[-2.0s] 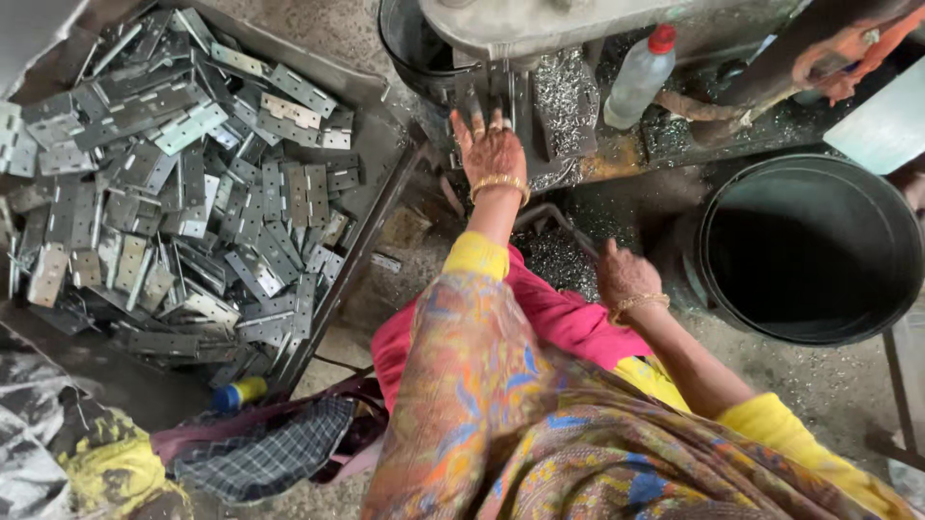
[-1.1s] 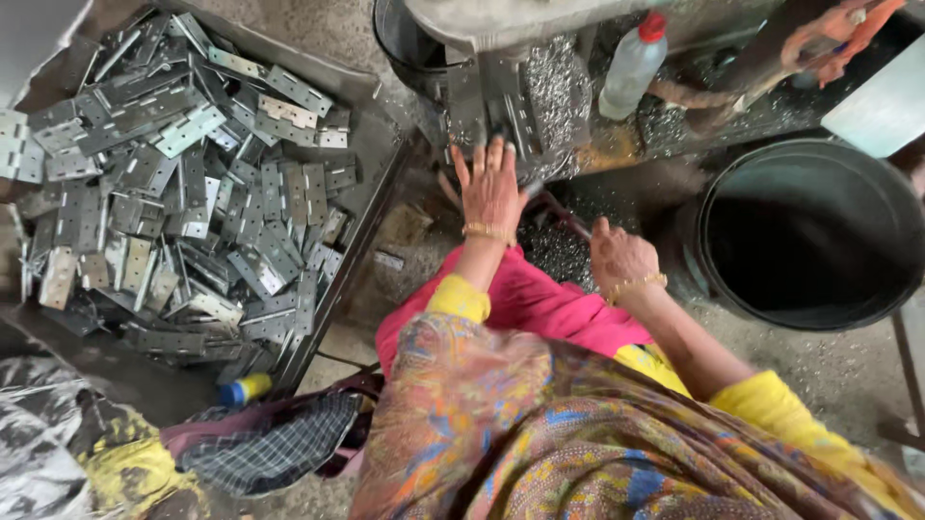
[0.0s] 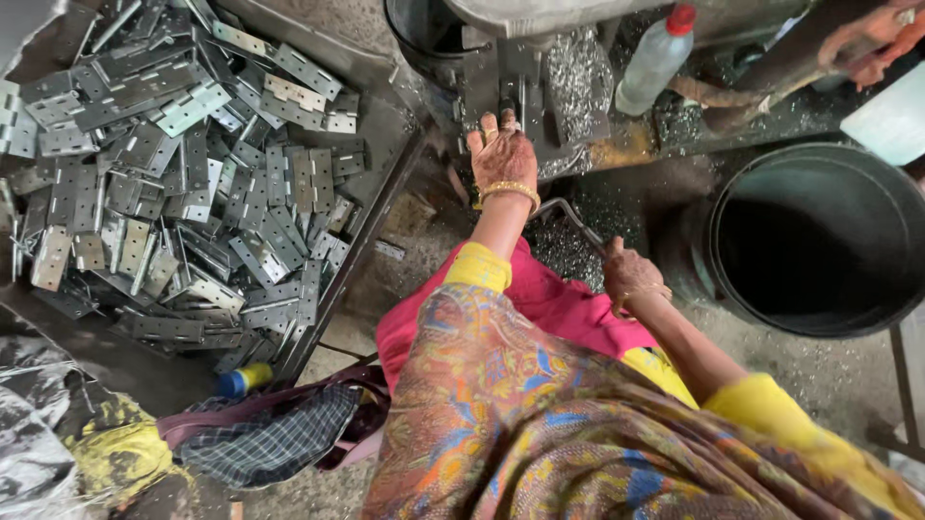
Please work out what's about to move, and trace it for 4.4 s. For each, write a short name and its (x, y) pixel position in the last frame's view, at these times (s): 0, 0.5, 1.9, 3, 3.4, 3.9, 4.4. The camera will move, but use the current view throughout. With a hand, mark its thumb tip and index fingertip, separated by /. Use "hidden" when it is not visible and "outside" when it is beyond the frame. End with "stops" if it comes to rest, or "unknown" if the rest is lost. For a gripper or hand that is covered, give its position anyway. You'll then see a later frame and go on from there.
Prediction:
bent metal lever handle: (582, 228) (577, 219) (570, 230) (575, 188) (578, 201) (576, 230) (577, 233)
steel hinge: (509, 107) (502, 96) (479, 78) hidden hidden hidden hidden
steel hinge: (311, 178) (311, 178) (311, 178) (495, 122) (495, 95) (499, 85) (499, 76)
left hand: (518, 143)/(513, 137) (510, 138)/(507, 123) (495, 118)/(491, 95) (500, 164)/(503, 150) (514, 134)/(505, 120) (513, 119)/(507, 105) (507, 120)/(502, 95)
right hand: (609, 270)/(618, 251) (602, 254)/(612, 244) (599, 257)/(601, 243) (597, 202)/(609, 192) (601, 236)/(617, 222) (597, 256)/(609, 249) (601, 254)/(608, 250)

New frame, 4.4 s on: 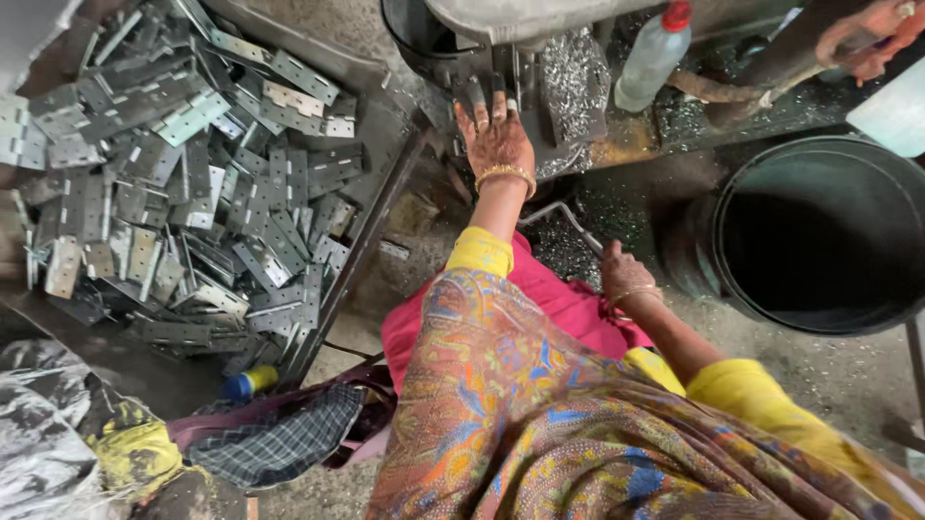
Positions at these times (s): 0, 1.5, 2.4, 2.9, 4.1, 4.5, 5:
bent metal lever handle: (582, 233) (578, 222) (585, 228) (584, 225) (563, 193) (567, 187) (583, 234)
steel hinge: (500, 81) (503, 107) (507, 87) (506, 79) hidden hidden hidden
steel hinge: hidden hidden hidden hidden (320, 181) (508, 119) (504, 107)
left hand: (510, 122)/(505, 97) (519, 136)/(508, 127) (515, 127)/(511, 100) (516, 124)/(516, 105) (304, 206)/(285, 198) (525, 151)/(524, 137) (521, 149)/(512, 127)
right hand: (607, 254)/(614, 249) (602, 249)/(613, 234) (606, 249)/(613, 241) (610, 252)/(617, 240) (593, 191)/(604, 190) (586, 200)/(597, 189) (606, 256)/(617, 253)

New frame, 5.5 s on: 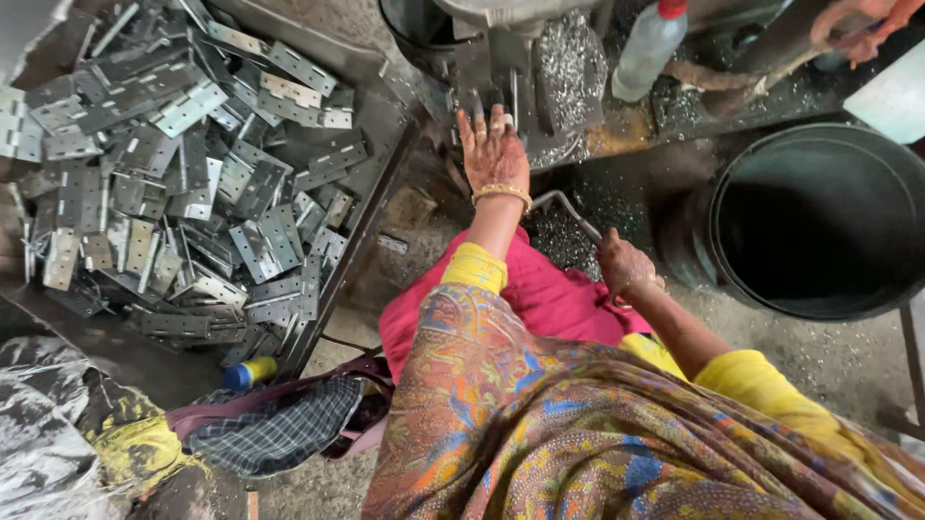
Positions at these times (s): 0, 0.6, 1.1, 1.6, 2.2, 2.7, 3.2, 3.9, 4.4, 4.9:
bent metal lever handle: (582, 222) (581, 223) (585, 226) (585, 207) (584, 205) (580, 221) (583, 225) (583, 198) (574, 185) (582, 200)
steel hinge: (500, 98) (497, 81) (503, 64) (534, 129) (512, 109) (503, 83) (500, 72) hidden hidden hidden
steel hinge: (332, 162) (332, 162) (332, 162) (332, 162) (332, 162) (332, 162) (332, 162) (332, 162) (342, 164) (510, 125)
left hand: (509, 134)/(504, 117) (507, 117)/(504, 101) (519, 99)/(516, 76) (535, 156)/(540, 131) (524, 146)/(517, 141) (515, 136)/(512, 125) (513, 126)/(508, 101) (428, 153)/(410, 128) (337, 165)/(342, 156) (534, 157)/(516, 141)
right hand: (597, 250)/(610, 244) (605, 251)/(614, 238) (603, 250)/(613, 241) (598, 234)/(614, 215) (612, 226)/(619, 205) (609, 255)/(616, 242) (610, 250)/(612, 244) (612, 224)/(625, 210) (604, 185)/(617, 186) (597, 215)/(613, 201)

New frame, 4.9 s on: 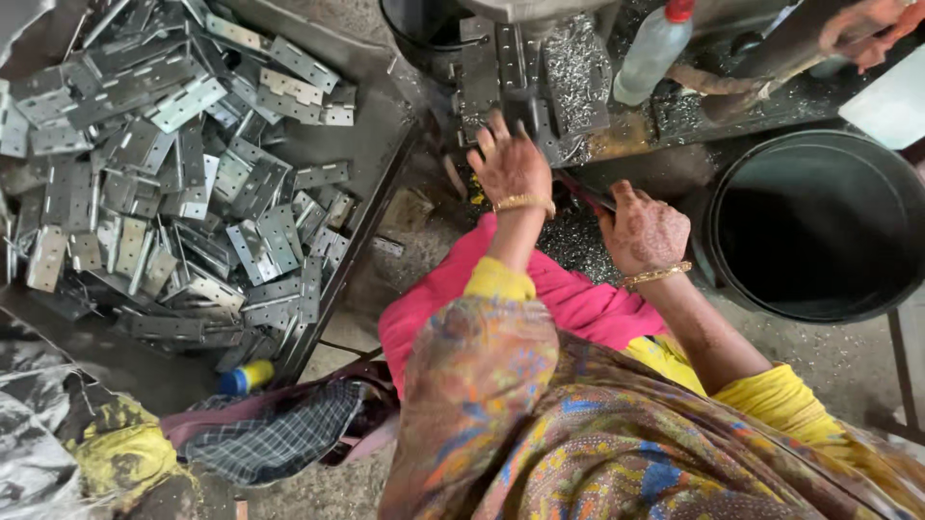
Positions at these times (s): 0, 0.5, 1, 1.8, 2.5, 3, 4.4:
bent metal lever handle: (587, 194) (591, 222) (586, 221) (577, 224) (582, 207) (578, 200) (582, 219)
steel hinge: (520, 116) (516, 97) (506, 86) (497, 77) (535, 150) (517, 127) (513, 74)
left hand: (539, 150)/(521, 133) (524, 129)/(516, 112) (520, 139)/(518, 136) (509, 115)/(508, 93) (532, 166)/(535, 146) (524, 157)/(516, 143) (526, 113)/(519, 113)
right hand: (601, 209)/(617, 196) (605, 244)/(621, 236) (602, 251)/(620, 244) (599, 253)/(612, 243) (595, 228)/(609, 211) (603, 219)/(610, 209) (601, 246)/(615, 241)

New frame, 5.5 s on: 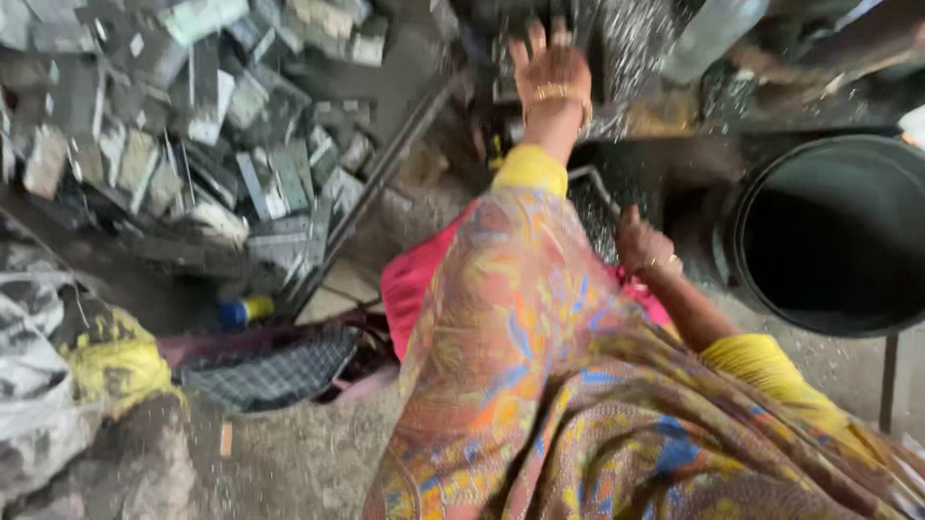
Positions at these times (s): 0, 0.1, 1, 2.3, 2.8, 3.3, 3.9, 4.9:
bent metal lever handle: (607, 196) (606, 205) (607, 177) (602, 215) (612, 212) (601, 206) (601, 217) (606, 186)
steel hinge: (546, 20) (551, 40) hidden hidden hidden hidden hidden hidden
steel hinge: (341, 111) (341, 111) (428, 97) (554, 66) (565, 65) (556, 53) (557, 29) (560, 99)
left hand: (570, 63)/(566, 56) (550, 72)/(555, 38) (419, 124)/(414, 95) (560, 108)/(550, 91) (550, 114)/(547, 99) (548, 99)/(548, 82) (555, 72)/(554, 56) (554, 128)/(549, 115)
right hand: (617, 233)/(632, 221) (617, 233)/(630, 220) (599, 198)/(633, 156) (609, 246)/(628, 235) (618, 235)/(631, 230) (613, 235)/(632, 232) (605, 244)/(623, 233) (631, 207)/(641, 200)

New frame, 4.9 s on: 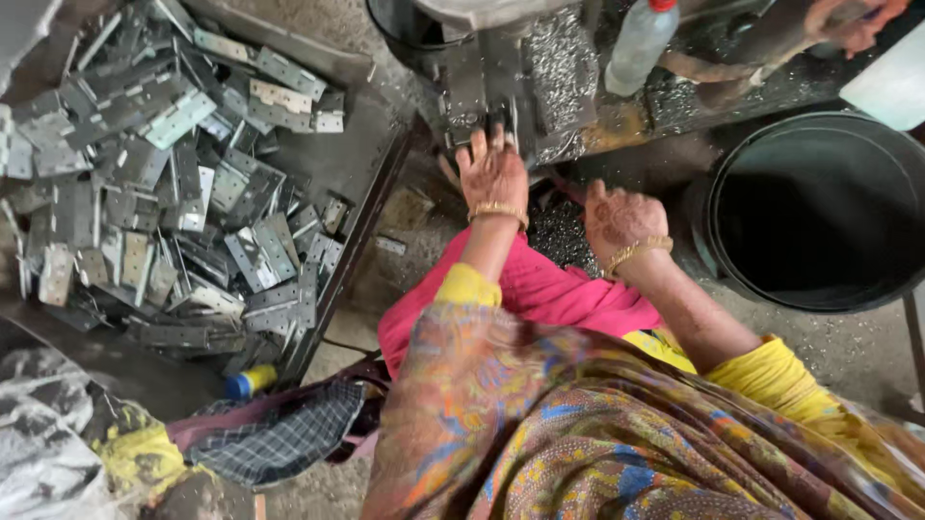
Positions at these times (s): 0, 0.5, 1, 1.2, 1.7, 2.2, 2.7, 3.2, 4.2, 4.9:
bent metal lever handle: (568, 191) (582, 220) (579, 215) (587, 222) (577, 219) (576, 210) (571, 211) (557, 182) (574, 180) (580, 212)
steel hinge: (500, 121) (495, 93) (493, 70) (498, 68) (490, 73) (490, 74) (467, 99) hidden hidden hidden
steel hinge: hidden hidden hidden hidden hidden hidden hidden (276, 199) (506, 86) (497, 74)
left hand: (508, 145)/(503, 132) (504, 126)/(501, 119) (502, 115)/(502, 98) (502, 116)/(503, 90) (506, 110)/(499, 83) (508, 118)/(502, 95) (471, 115)/(458, 90) (296, 211)/(281, 210) (520, 124)/(515, 121) (503, 115)/(500, 96)
right hand: (595, 207)/(604, 199) (604, 248)/(620, 241) (603, 250)/(615, 239) (605, 254)/(616, 239) (598, 243)/(612, 237) (604, 232)/(616, 227) (603, 231)/(606, 212) (590, 182)/(599, 177) (603, 211)/(612, 199) (597, 244)/(608, 234)

